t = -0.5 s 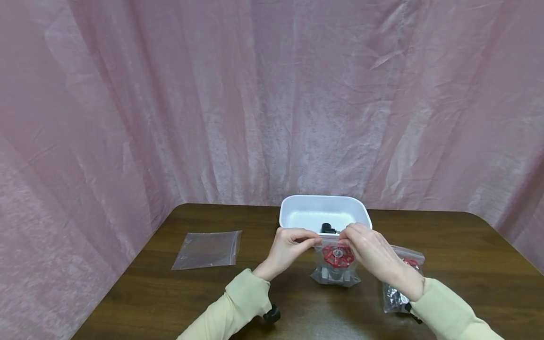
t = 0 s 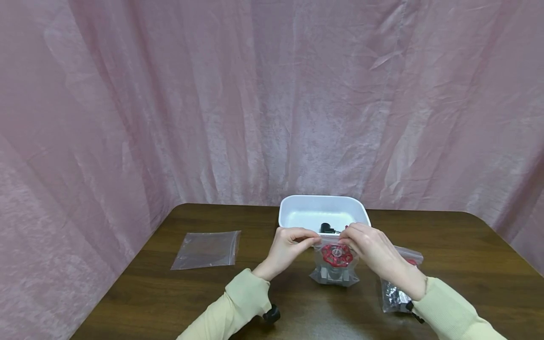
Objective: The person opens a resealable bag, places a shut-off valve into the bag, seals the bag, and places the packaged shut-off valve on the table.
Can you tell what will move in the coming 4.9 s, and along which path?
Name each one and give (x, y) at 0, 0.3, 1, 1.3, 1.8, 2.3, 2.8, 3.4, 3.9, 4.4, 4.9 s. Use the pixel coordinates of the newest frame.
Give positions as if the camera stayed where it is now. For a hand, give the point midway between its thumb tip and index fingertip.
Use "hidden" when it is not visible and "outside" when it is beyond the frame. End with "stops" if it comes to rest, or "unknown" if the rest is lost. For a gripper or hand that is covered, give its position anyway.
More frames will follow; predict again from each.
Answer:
right hand: (336, 241) (336, 240) (344, 242) (342, 241) (342, 241) (342, 242) (348, 244) (347, 242) (353, 245) stops

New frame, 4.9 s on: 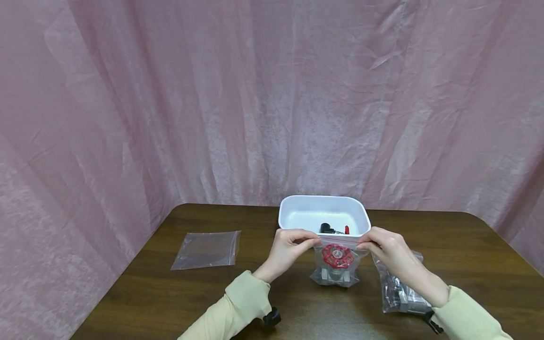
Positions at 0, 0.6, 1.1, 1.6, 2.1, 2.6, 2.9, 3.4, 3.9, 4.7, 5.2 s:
bagged silver valve with red handwheel: (336, 262) (336, 263) (336, 262) (336, 262) (336, 263) (336, 263) (336, 263) (335, 263) (336, 260) (329, 264) (318, 269)
left hand: (315, 240) (316, 242) (315, 241) (315, 240) (303, 232) (271, 226) (245, 228) (223, 237) (224, 241) (224, 249) (225, 234)
right hand: (354, 246) (356, 245) (353, 245) (344, 245) (343, 246) (343, 246) (343, 246) (343, 243) (345, 239) (340, 239) (329, 247)

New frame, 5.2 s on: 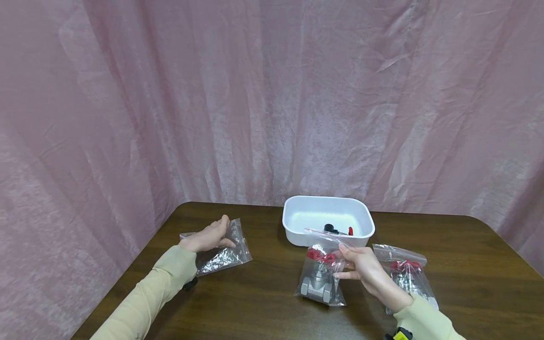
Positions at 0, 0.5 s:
bagged silver valve with red handwheel: (322, 270) (294, 272)
right hand: (333, 248) (308, 250)

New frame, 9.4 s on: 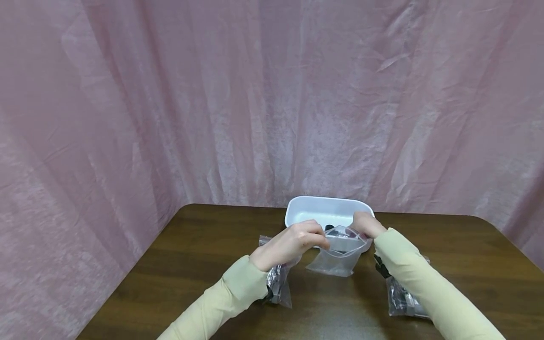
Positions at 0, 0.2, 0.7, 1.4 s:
black valve with red handwheel: (338, 231) (338, 232) (341, 220) hidden
right hand: (347, 229) (345, 226) (341, 217) unknown

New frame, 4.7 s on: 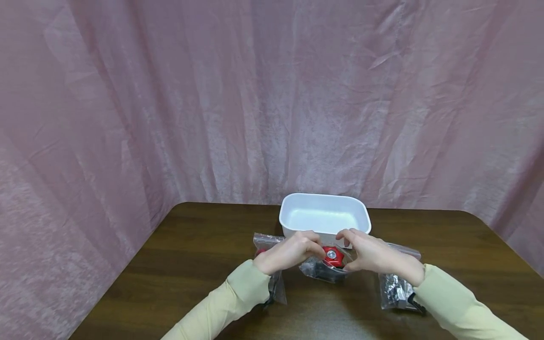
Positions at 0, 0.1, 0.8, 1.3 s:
left hand: (321, 258) (321, 257) (317, 242) unknown
right hand: (337, 254) (343, 256) (353, 246) unknown

